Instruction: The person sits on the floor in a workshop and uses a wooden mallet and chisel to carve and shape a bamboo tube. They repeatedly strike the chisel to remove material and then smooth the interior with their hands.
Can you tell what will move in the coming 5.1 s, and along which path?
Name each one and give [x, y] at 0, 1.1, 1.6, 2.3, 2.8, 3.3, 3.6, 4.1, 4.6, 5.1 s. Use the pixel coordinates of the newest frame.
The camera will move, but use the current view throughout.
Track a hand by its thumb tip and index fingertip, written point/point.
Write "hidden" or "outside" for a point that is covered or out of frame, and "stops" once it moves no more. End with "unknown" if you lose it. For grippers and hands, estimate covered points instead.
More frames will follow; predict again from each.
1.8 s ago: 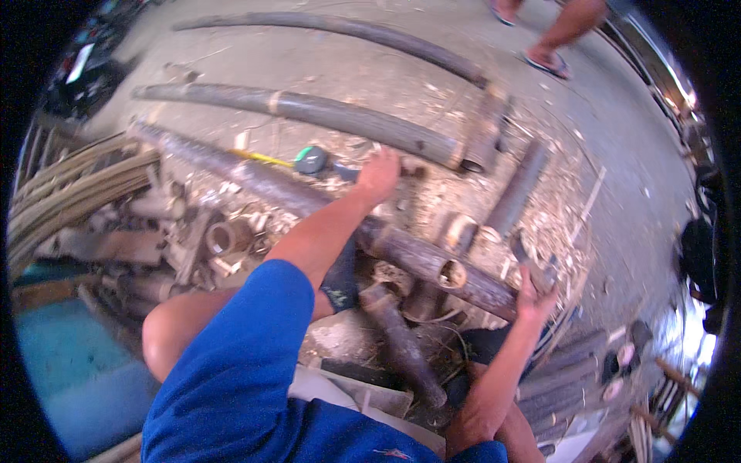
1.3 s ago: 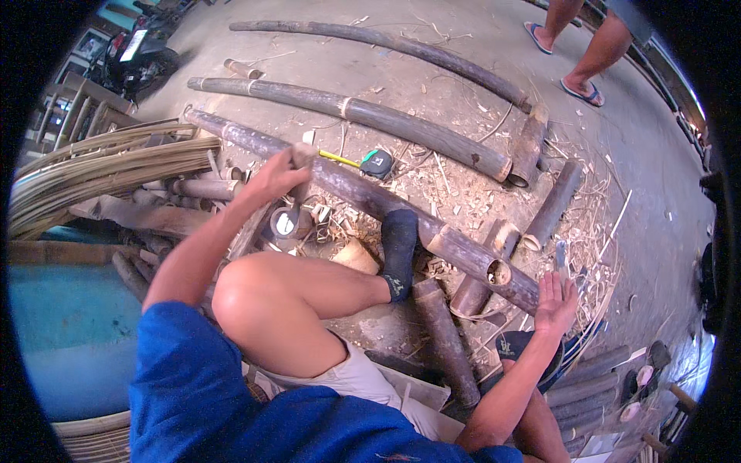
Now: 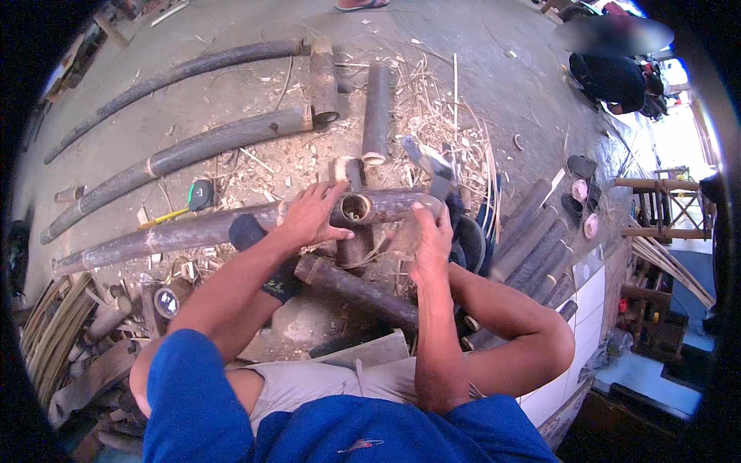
broad-bladed knife with brown handle: [433, 203] [370, 245] [389, 219] [384, 237] [388, 213] [388, 231] [388, 223] [351, 245] [340, 239] [347, 241]
long dark bamboo pole with a carved hole: [243, 225] [259, 228] stops
left hand: [347, 236]/[352, 185] [377, 225]/[345, 197] [369, 220]/[346, 192] [370, 224]/[345, 196] [369, 215]/[346, 194] [368, 211]/[344, 197] [356, 224]/[335, 194] [344, 226]/[333, 193] stops
right hand: [415, 204]/[414, 200] [357, 255]/[362, 252] [378, 234]/[387, 228] [371, 244]/[375, 246] [377, 226]/[384, 225] [375, 236]/[382, 242] [377, 235]/[385, 229] [337, 243]/[340, 250] [332, 230]/[333, 240] [332, 234]/[334, 240]

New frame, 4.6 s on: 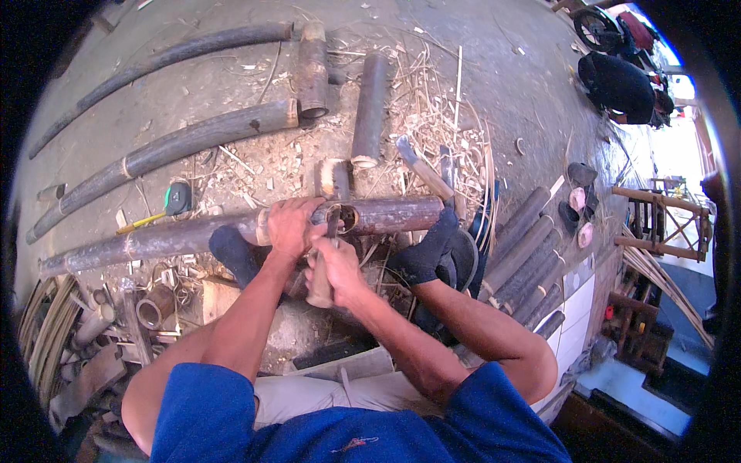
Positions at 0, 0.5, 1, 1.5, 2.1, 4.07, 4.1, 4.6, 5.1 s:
carving knife with light wooden handle: [425, 171] [425, 171] [425, 171] [425, 171] [425, 171] [424, 173] [425, 173] [427, 148] [313, 178]
broad-bladed knife with brown handle: [324, 257] [332, 258] [314, 250] [308, 235] [374, 250] [370, 293] stops
left hand: [332, 233]/[318, 200] [328, 231]/[320, 199] [324, 224]/[317, 202] [315, 216]/[311, 197] [353, 227]/[316, 201] [327, 247]/[313, 207] [327, 248]/[314, 208] [385, 136]/[369, 125] [283, 160]/[326, 171]
right hand: [316, 243]/[317, 252] [316, 246]/[318, 251] [317, 219]/[312, 228] [319, 205]/[309, 211] [361, 251]/[367, 249] [429, 181]/[445, 177] [428, 184]/[444, 180] [437, 134]/[448, 119] [269, 151]/[277, 146]

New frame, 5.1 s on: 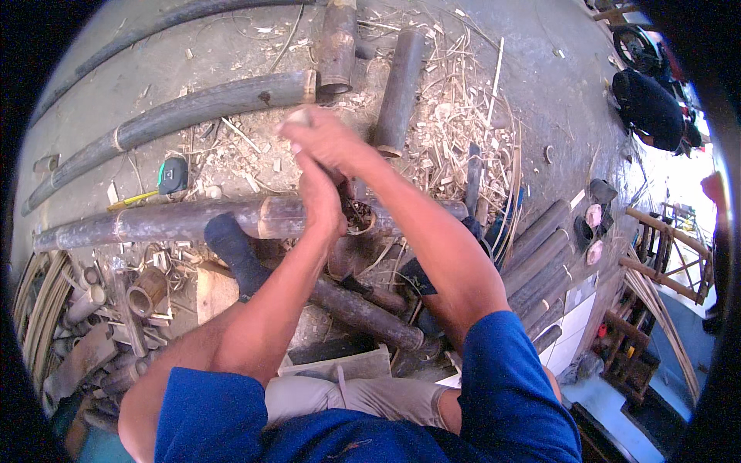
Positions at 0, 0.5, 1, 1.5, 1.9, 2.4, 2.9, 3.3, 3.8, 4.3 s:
carving knife with light wooden handle: [328, 166] [367, 164] [414, 195] [421, 202] [381, 161] [328, 178] [403, 167] [350, 160] [349, 172] [348, 162]
left hand: [295, 144]/[343, 159] [351, 129]/[378, 163] [412, 170]/[406, 196] [421, 179]/[401, 208] [384, 138]/[368, 159] [319, 193]/[321, 188] [396, 139]/[384, 161] [324, 154]/[344, 180] [334, 176]/[341, 172] [328, 144]/[365, 170]
right hand: [279, 131]/[288, 124] [351, 112]/[351, 121] [432, 154]/[420, 155] [445, 168]/[434, 168] [382, 113]/[372, 122] [265, 168]/[278, 181] [410, 120]/[404, 123] [330, 129]/[332, 136] [313, 144]/[316, 149] [304, 129]/[313, 136]

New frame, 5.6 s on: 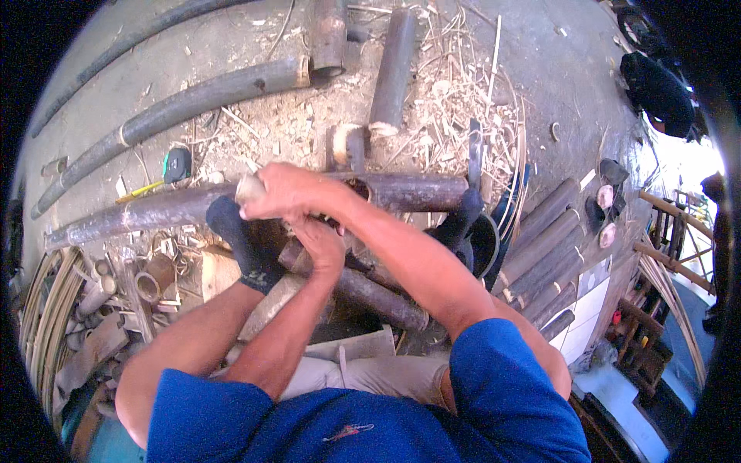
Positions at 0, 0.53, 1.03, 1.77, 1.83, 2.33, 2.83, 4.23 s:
carving knife with light wooden handle: [289, 206] [409, 156] [351, 144] [409, 212] [405, 215] [355, 253] [387, 242] [336, 244]
left hand: [291, 191]/[305, 175] [400, 141]/[397, 183] [348, 125]/[345, 144] [448, 145]/[416, 155] [442, 143]/[415, 146] [357, 212]/[331, 164] [370, 202]/[327, 167] [332, 208]/[329, 166]
right hand: [247, 196]/[269, 187] [418, 117]/[415, 117] [342, 91]/[336, 102] [409, 221]/[432, 199] [392, 234]/[415, 220] [349, 238]/[349, 236] [372, 230]/[376, 236] [317, 242]/[324, 234]

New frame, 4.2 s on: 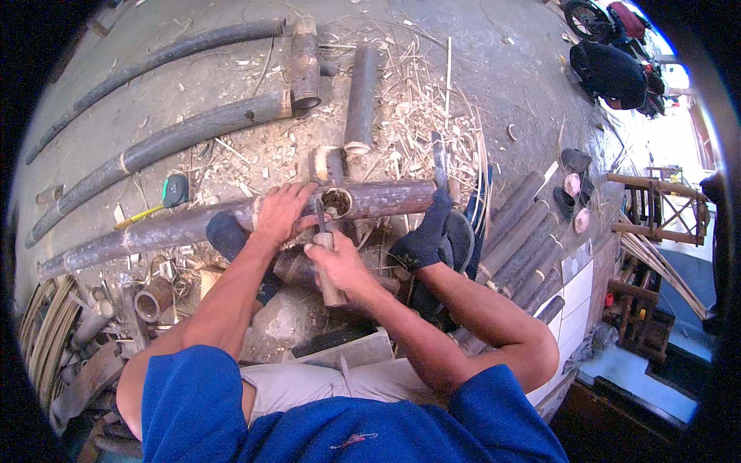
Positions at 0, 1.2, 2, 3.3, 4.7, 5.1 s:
carving knife with light wooden handle: [325, 250] [353, 251] [383, 227] [314, 242] [375, 231] [402, 205]
left hand: [318, 222]/[313, 185] [344, 219]/[310, 185] [350, 207]/[311, 192] [302, 204]/[301, 192] [327, 226]/[304, 192] [325, 229]/[305, 189]
right hand: [308, 248]/[314, 243] [339, 245]/[343, 238] [364, 228]/[372, 225] [315, 205]/[308, 223] [348, 227]/[361, 225] [379, 208]/[391, 184]

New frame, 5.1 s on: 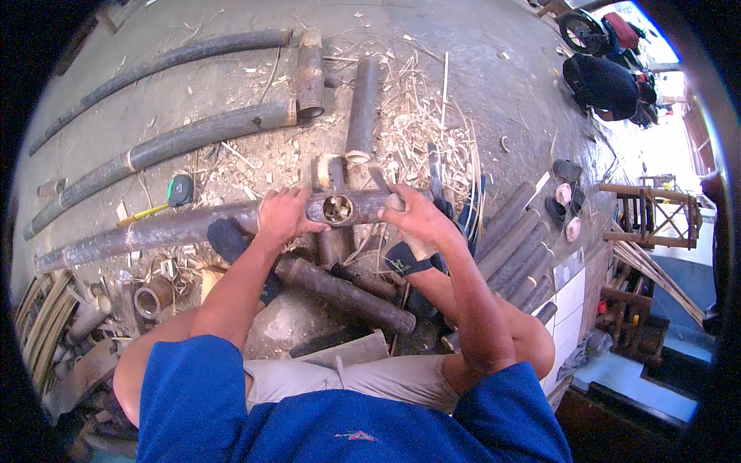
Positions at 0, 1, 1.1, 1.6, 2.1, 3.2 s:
carving knife with light wooden handle: [399, 211] [359, 155] [349, 156] [284, 224] [343, 166] [335, 167]
left hand: [325, 233]/[307, 195] [346, 135]/[348, 171] [336, 138]/[341, 171] [293, 209]/[285, 199] [328, 145]/[352, 174] [327, 151]/[328, 168]
right hand: [379, 212]/[389, 190] [354, 121]/[354, 127] [340, 120]/[340, 130] [256, 227]/[264, 215] [308, 130]/[314, 137] [320, 126]/[321, 134]

